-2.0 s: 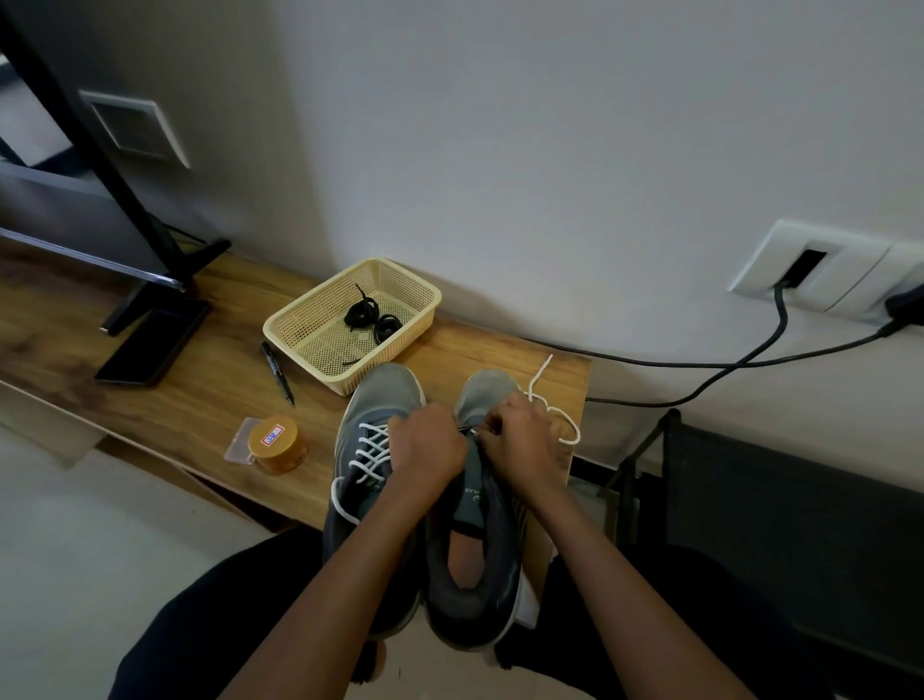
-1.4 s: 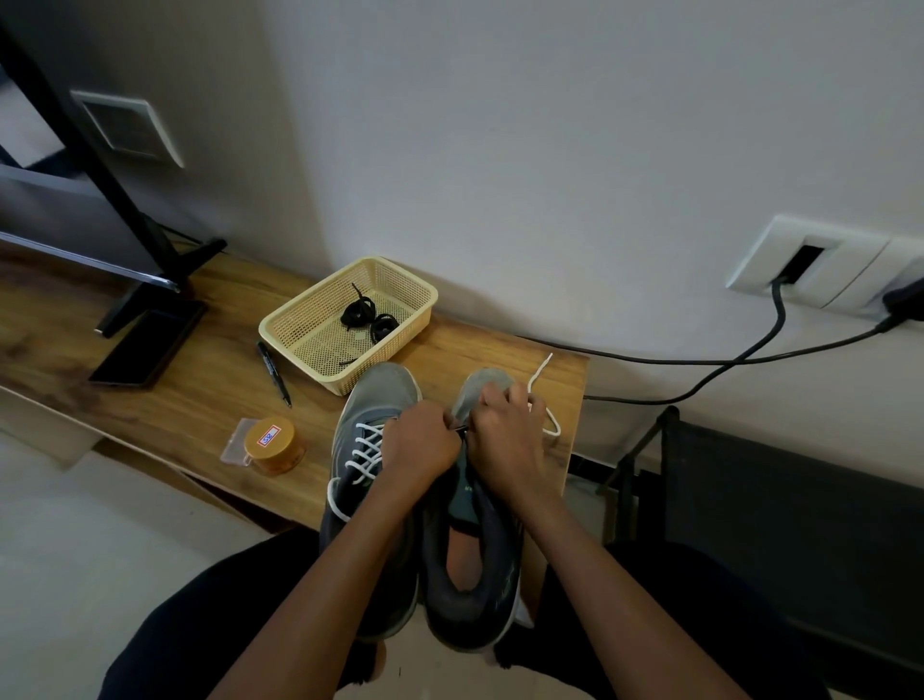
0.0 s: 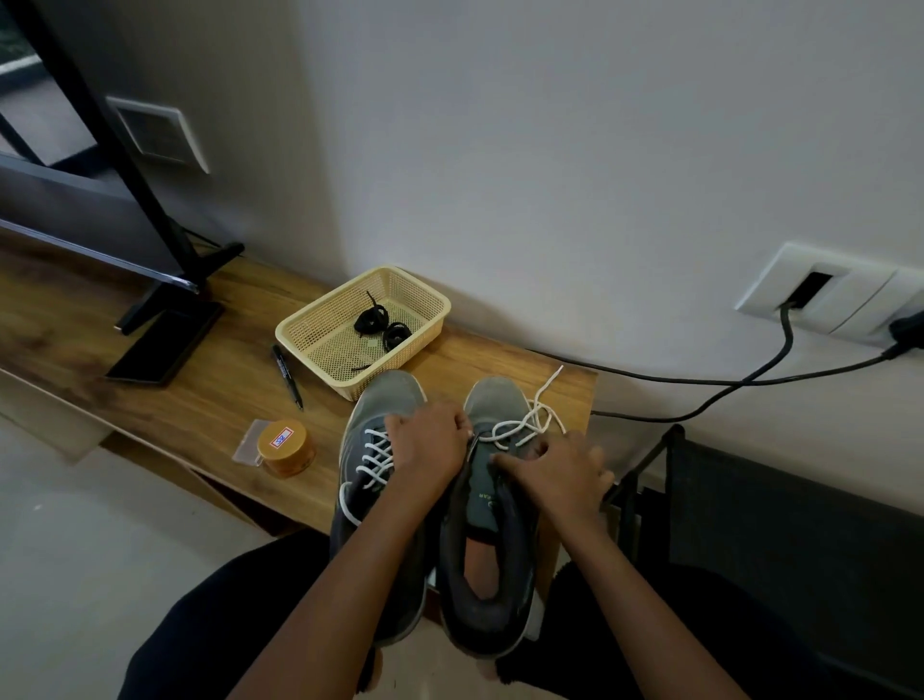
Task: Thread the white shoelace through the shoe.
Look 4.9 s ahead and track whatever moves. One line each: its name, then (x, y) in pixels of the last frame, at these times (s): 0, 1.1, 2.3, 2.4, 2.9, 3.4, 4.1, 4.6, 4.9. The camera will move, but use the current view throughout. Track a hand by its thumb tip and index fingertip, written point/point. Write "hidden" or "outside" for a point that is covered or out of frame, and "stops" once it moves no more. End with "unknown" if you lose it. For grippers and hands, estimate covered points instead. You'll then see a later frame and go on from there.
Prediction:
white shoelace: (523, 423) (516, 421) (475, 436) (472, 434) (460, 427) (462, 434) (484, 441) (483, 442) (473, 439)
left hand: (459, 415)/(467, 426) (437, 396)/(432, 385) (361, 334)/(367, 334) (353, 322)/(361, 323) (378, 301)/(391, 287) (350, 255)/(368, 246) (464, 420)/(456, 418) (453, 367)/(463, 367) (448, 281)/(469, 266)
right hand: (497, 452)/(529, 459) (489, 460)/(522, 450) (500, 459)/(521, 462) (498, 461)/(519, 465) (557, 388)/(555, 400) (549, 378)/(554, 363) (490, 455)/(519, 441) (507, 409)/(520, 413) (536, 304)/(531, 289)

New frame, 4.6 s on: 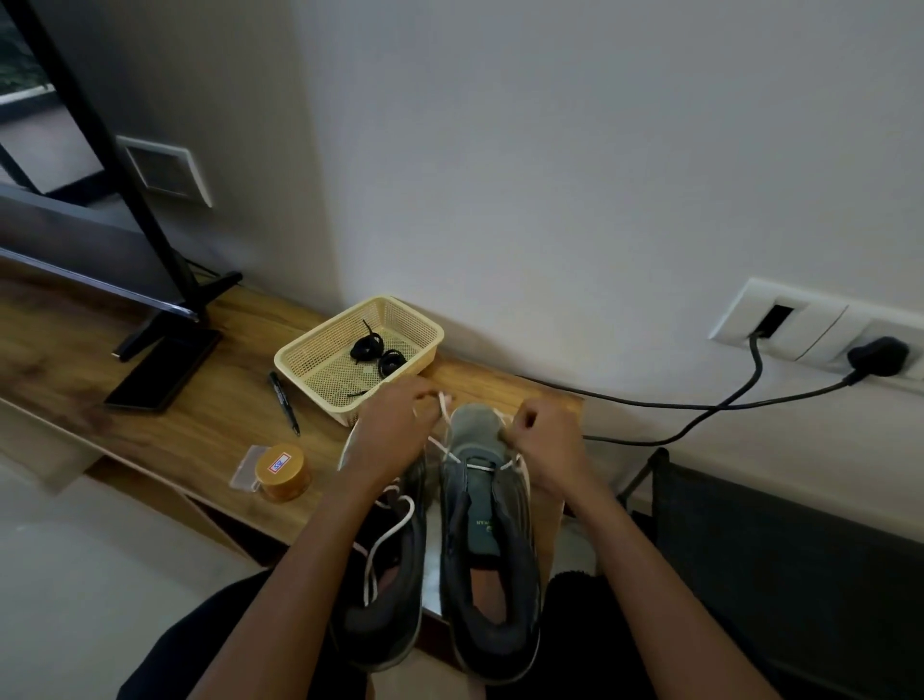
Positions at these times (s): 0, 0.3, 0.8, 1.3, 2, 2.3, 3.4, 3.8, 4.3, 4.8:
white shoelace: (476, 465) (469, 461) (459, 441) (554, 397) (510, 463) (503, 463) (520, 455) (551, 437) (571, 414) (594, 402)
left hand: (448, 393)/(457, 393) (446, 314)/(465, 301) (453, 173)/(466, 160) outside/(500, 6) (473, 452)/(474, 441) (467, 445)/(466, 449) (497, 388)/(487, 390) (524, 310)/(503, 235) (523, 150)/(525, 141) (488, 44)/(501, 46)
right hand: (499, 433)/(511, 437) (526, 335)/(521, 321) (591, 248)/(620, 232) (641, 197)/(646, 158) (541, 433)/(525, 444) (518, 461)/(518, 465) (518, 393)/(509, 414) (537, 297)/(537, 290) (663, 106)/(637, 66) (613, 76)/(634, 36)

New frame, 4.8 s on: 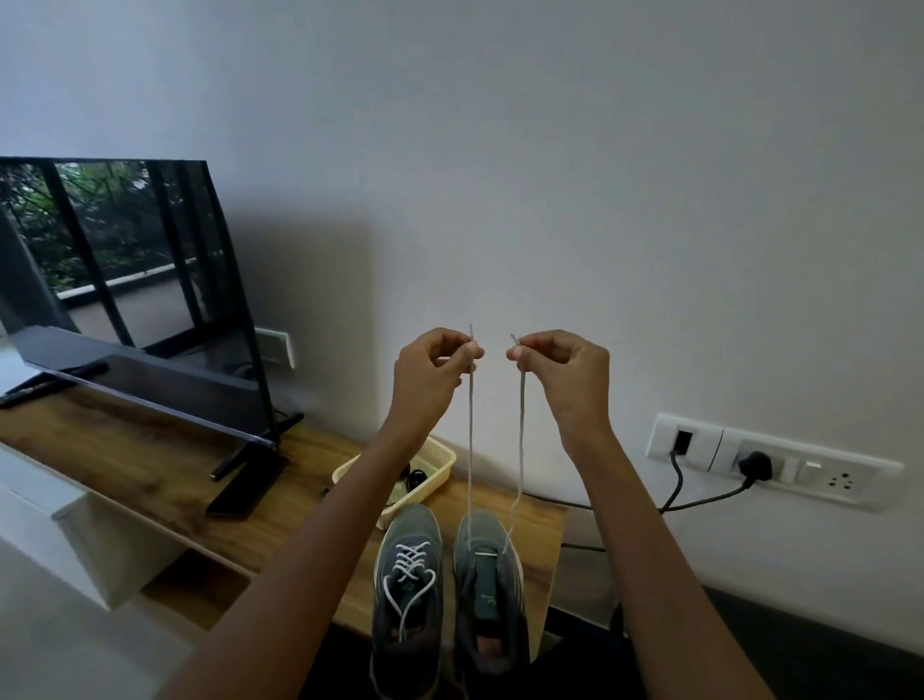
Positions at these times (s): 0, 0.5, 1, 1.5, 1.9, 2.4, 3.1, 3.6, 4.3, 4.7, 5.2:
white shoelace: (517, 469) (523, 485) (504, 545) (512, 562) (513, 555) (507, 565) (467, 555) stops
left hand: (470, 340)/(474, 341) (450, 344)/(457, 344) (445, 512)/(460, 513) (459, 531)/(455, 541) (455, 530)/(453, 517) (464, 547)/(454, 560) (454, 554)/(457, 562) (462, 547)/(458, 562) (459, 551)/(465, 551) (460, 547)/(466, 546) (459, 537)/(458, 548)
right hand: (511, 351)/(514, 343) (521, 364)/(522, 359) (501, 515)/(502, 515) (507, 553)/(503, 554) (506, 536)/(502, 535) (482, 535)/(478, 537) (472, 555)/(472, 562) (482, 540)/(483, 556) (482, 547)/(480, 546) (485, 554)/(483, 544) (485, 552)/(491, 544)

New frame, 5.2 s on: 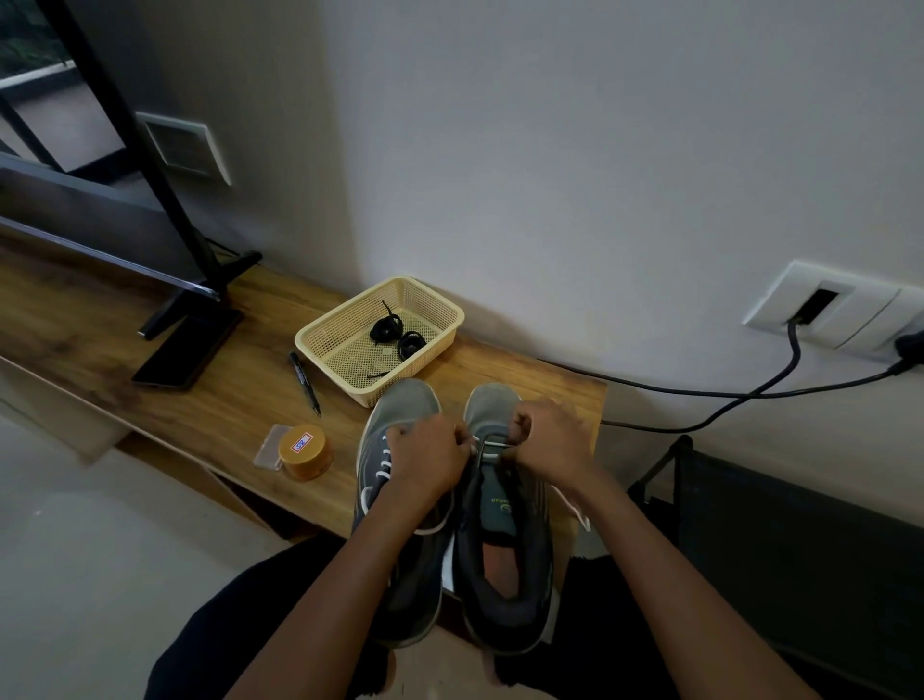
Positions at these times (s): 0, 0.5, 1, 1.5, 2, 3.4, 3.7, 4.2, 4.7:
white shoelace: (488, 447) (455, 445) (460, 443) (499, 450) (468, 445) (466, 445) (457, 446) (466, 449) (463, 435)
left hand: (469, 429)/(467, 440) (403, 404)/(396, 382) (440, 419)/(436, 420) (473, 441)/(475, 435) (423, 416)/(416, 418) (448, 428)/(447, 433) (437, 430)/(438, 441) (465, 432)/(451, 436) (403, 325)/(427, 355)
right hand: (505, 447)/(514, 441) (498, 452)/(521, 447) (500, 455)/(525, 450) (516, 427)/(539, 444) (546, 443)/(521, 439) (500, 465)/(526, 464) (498, 462)/(527, 465) (499, 449)/(523, 451) (505, 452)/(527, 449)

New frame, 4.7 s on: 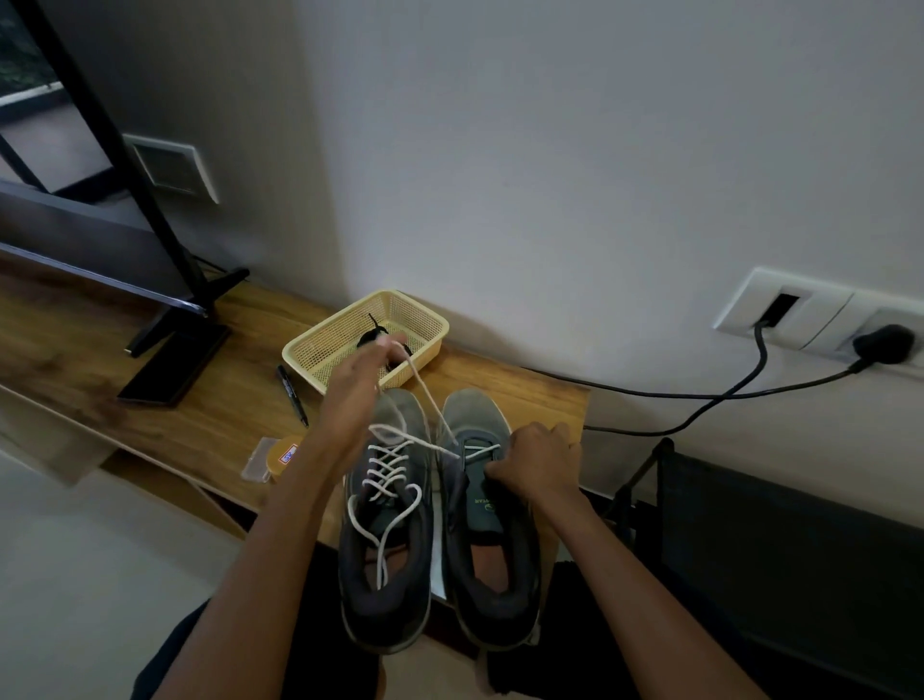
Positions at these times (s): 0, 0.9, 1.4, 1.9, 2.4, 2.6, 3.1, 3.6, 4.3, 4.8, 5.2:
white shoelace: (448, 440) (431, 431) (410, 431) (371, 448) (363, 448) (365, 448) stops
left hand: (387, 335)/(411, 364) (175, 217)/(165, 208) (281, 217)/(277, 205) (485, 410)/(488, 412) (483, 438)/(492, 431) (497, 437)/(498, 433) (483, 449)/(495, 434) (481, 458)/(489, 445) (484, 455)/(494, 449) (480, 441)/(490, 392) (473, 452)/(487, 417)
right hand: (490, 457)/(512, 454) (489, 463)/(511, 466) (487, 465)/(509, 465) (489, 466)/(510, 464) (516, 463)/(512, 470) (519, 465)/(511, 467) (513, 464)/(512, 463) (515, 456)/(503, 464) (519, 475)/(507, 477) (515, 461)/(502, 462) (507, 471)/(497, 467)

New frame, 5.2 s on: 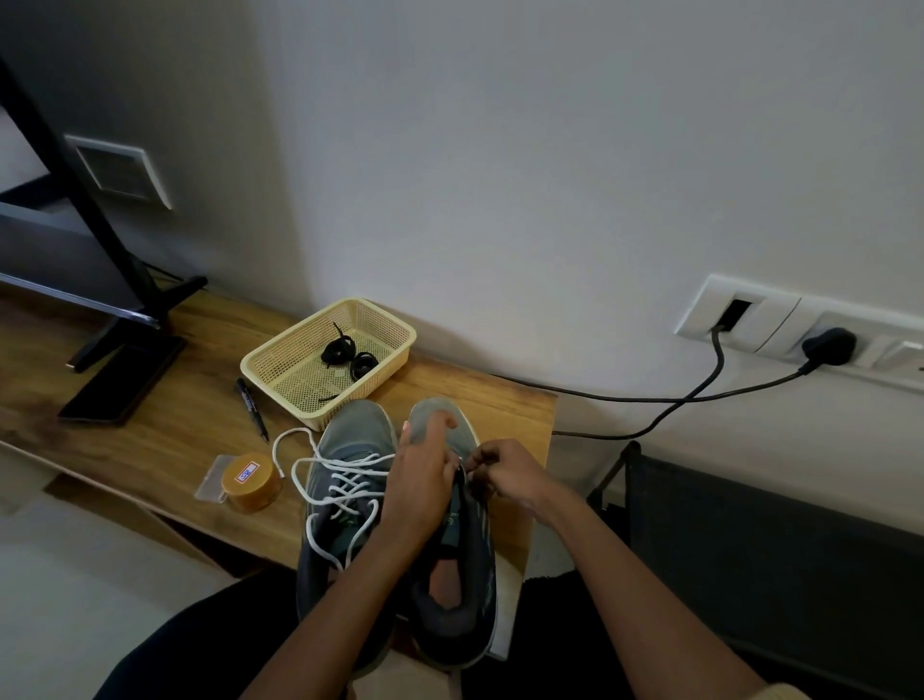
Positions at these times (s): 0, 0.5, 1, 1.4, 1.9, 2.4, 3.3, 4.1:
white shoelace: (335, 462) (337, 461) (327, 461) (329, 462) (441, 465) (440, 464) stops
left hand: (440, 463)/(453, 427) (448, 470)/(449, 395) (451, 460)/(446, 446) (450, 455)/(450, 456) (434, 473)/(429, 434) (435, 457)/(426, 434) (436, 466)/(427, 441) (416, 475)/(390, 468)
right hand: (475, 481)/(464, 477) (473, 469)/(466, 474) (466, 460)/(465, 468) (469, 467)/(464, 468) (495, 459)/(485, 458) (463, 465)/(463, 455) (460, 459)/(462, 454) (452, 457)/(452, 418)

